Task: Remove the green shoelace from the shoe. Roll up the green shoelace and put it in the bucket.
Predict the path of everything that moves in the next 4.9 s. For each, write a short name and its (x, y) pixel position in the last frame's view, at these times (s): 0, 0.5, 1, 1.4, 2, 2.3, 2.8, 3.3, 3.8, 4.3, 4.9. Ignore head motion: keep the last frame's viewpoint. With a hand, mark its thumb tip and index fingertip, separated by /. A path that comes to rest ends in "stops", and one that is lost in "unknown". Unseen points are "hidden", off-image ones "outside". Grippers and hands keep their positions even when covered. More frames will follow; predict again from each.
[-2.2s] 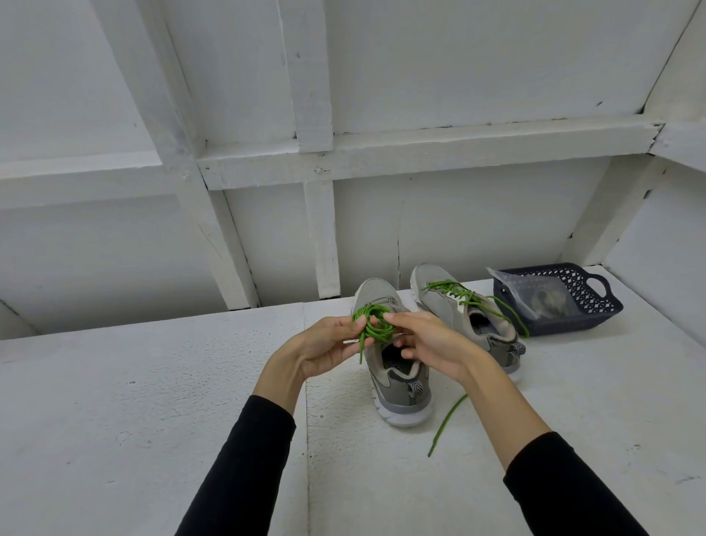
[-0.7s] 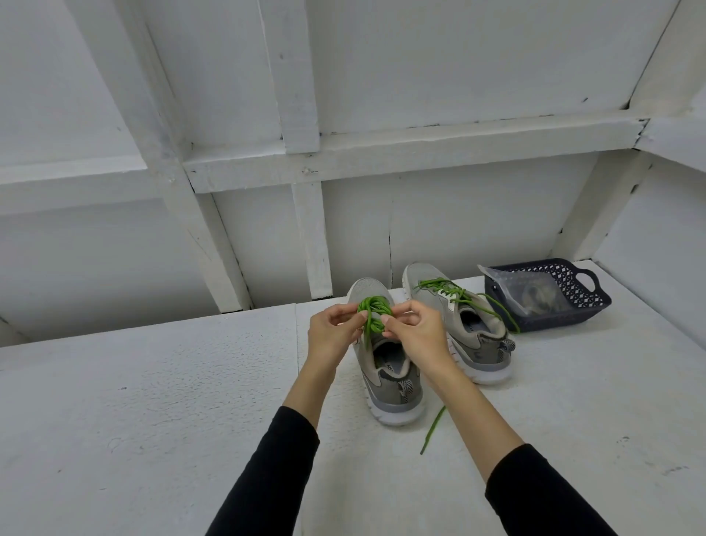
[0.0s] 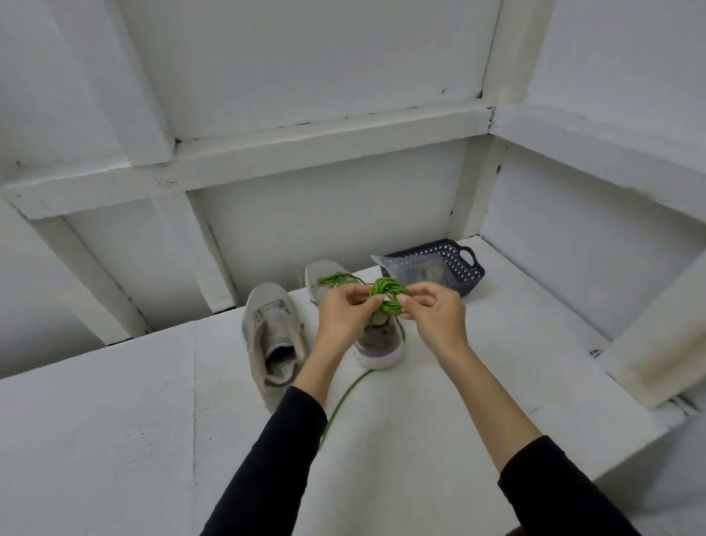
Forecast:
coiled green shoelace: (388, 295) (501, 345) (507, 342) stops
gray sneaker without lace: (275, 345) (275, 345) (275, 345) (294, 350) (190, 391) (187, 391) (188, 389) (189, 390) (183, 386) stops
gray sneaker with green lace: (359, 318) (359, 318) (359, 318) (361, 306) (266, 343) (262, 347) stops
loose green shoelace: (340, 281) (340, 281) (340, 281) (340, 281) (340, 281) (340, 281) (274, 314) (260, 310) (245, 310) (247, 310) (254, 307)
left hand: (382, 296)/(381, 292) (493, 347)/(492, 345) (380, 282)/(384, 276) (315, 330)/(285, 323) (209, 363)/(195, 368) (213, 357)/(200, 358) (211, 353)/(200, 359) (209, 353)/(200, 361) (242, 315)/(227, 293) (163, 319)/(180, 317) (267, 317)/(265, 326)
right hand: (399, 297)/(403, 293) (517, 344)/(517, 343) (444, 299)/(433, 290) (362, 327)/(364, 317) (269, 369)/(275, 363) (279, 337)/(277, 342) (275, 331)/(279, 336) (232, 268)/(224, 279) (265, 301)/(268, 318) (294, 313)/(297, 312) (287, 318)/(299, 323)

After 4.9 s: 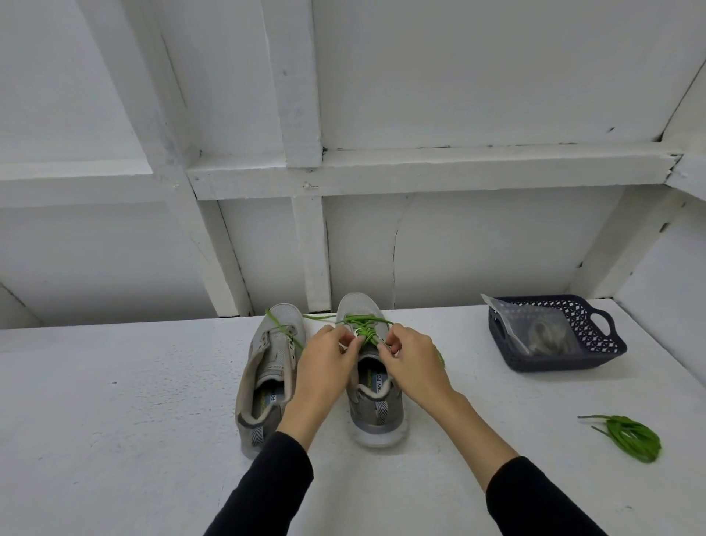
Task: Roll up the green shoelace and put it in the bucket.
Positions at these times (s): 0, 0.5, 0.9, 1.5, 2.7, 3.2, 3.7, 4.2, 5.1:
loose green shoelace: (365, 328) (365, 328) (365, 328) (384, 332) (394, 339) (393, 338) (391, 341) (392, 336) (385, 324)
left hand: (361, 334)/(356, 342) (362, 340)/(358, 351) (373, 343)/(370, 355) (372, 345)/(373, 351) (371, 345)/(371, 348) (371, 346)/(371, 348) (370, 347)/(371, 349) (371, 346)/(371, 349) (371, 331)/(368, 336)
right hand: (379, 340)/(389, 348) (402, 334)/(407, 343) (403, 344)/(410, 350) (397, 336)/(392, 336) (428, 326)/(426, 337) (419, 322)/(421, 328) (400, 355)/(404, 355) (463, 349)/(463, 351) (412, 339)/(412, 347)

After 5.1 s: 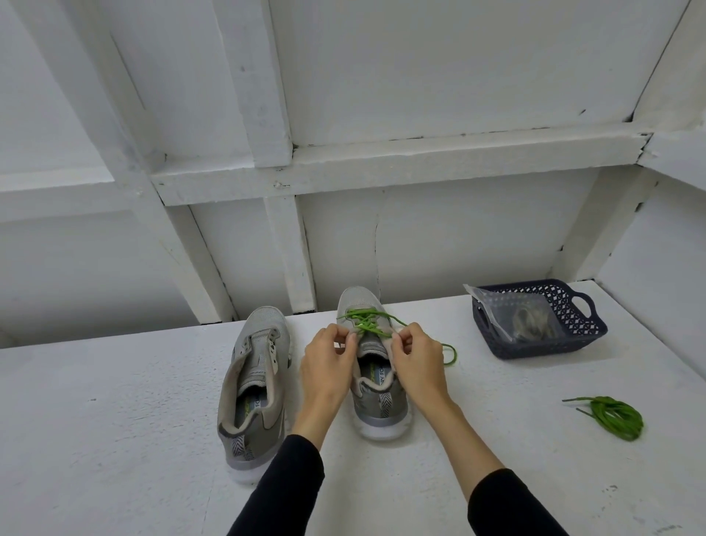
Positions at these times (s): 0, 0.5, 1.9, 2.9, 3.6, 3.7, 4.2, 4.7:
left hand: (354, 330)/(351, 335) (359, 320)/(358, 322) (376, 333)/(370, 341) (372, 328)/(369, 333) (344, 328)/(340, 322) (359, 325)/(358, 326) (359, 324)/(355, 332) (348, 331)/(352, 334)
right hand: (396, 335)/(396, 342) (396, 337)/(397, 347) (396, 337)/(398, 349) (397, 337)/(399, 350) (390, 335)/(396, 345) (387, 330)/(394, 340) (390, 324)/(395, 339) (385, 324)/(392, 330)

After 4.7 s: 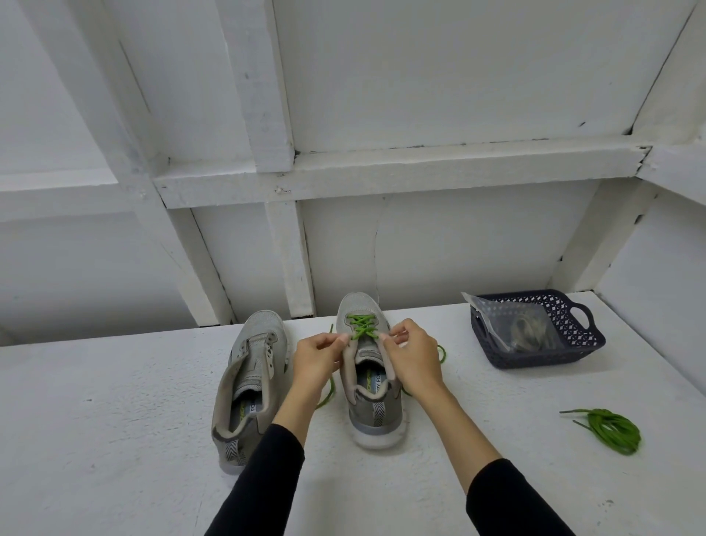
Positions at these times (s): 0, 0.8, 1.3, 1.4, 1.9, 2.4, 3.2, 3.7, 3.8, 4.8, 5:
right hand: (382, 331)/(390, 336) (370, 331)/(363, 336) (405, 327)/(401, 321) (390, 316)/(382, 309) (371, 322)/(366, 331) (372, 324)/(371, 335) (376, 324)/(374, 329) (425, 345)/(421, 325) (401, 327)/(389, 306) (418, 357)/(419, 353) (380, 330)/(385, 335)

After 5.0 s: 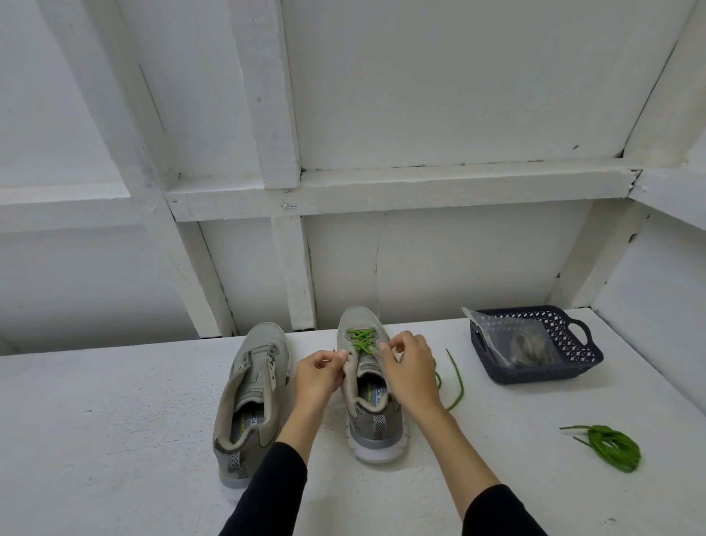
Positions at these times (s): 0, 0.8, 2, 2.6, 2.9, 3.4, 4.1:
left hand: (343, 354)/(346, 360) (370, 351)/(372, 339) (371, 335)/(373, 344) (373, 347)/(375, 345) (342, 323)/(347, 331) (361, 337)/(357, 337) (309, 315)/(325, 322)
right hand: (382, 343)/(387, 348) (397, 349)/(398, 363) stops

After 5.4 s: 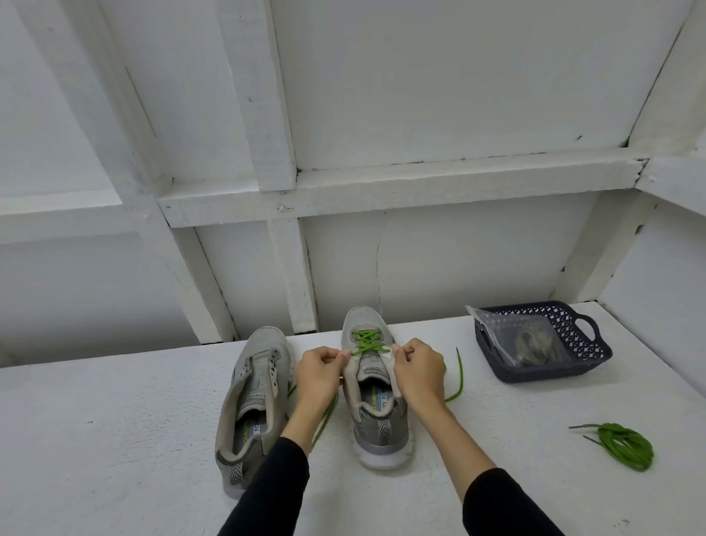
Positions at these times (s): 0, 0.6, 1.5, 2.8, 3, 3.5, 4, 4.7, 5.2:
left hand: (347, 350)/(347, 360) (343, 366)/(348, 365) stops
right hand: (398, 344)/(402, 362) (377, 341)/(372, 341) (396, 330)/(387, 319) (409, 343)/(405, 342) (392, 327)/(388, 319) (386, 321)/(378, 339) (426, 343)/(428, 367) (365, 357)/(363, 356) (414, 309)/(409, 322)

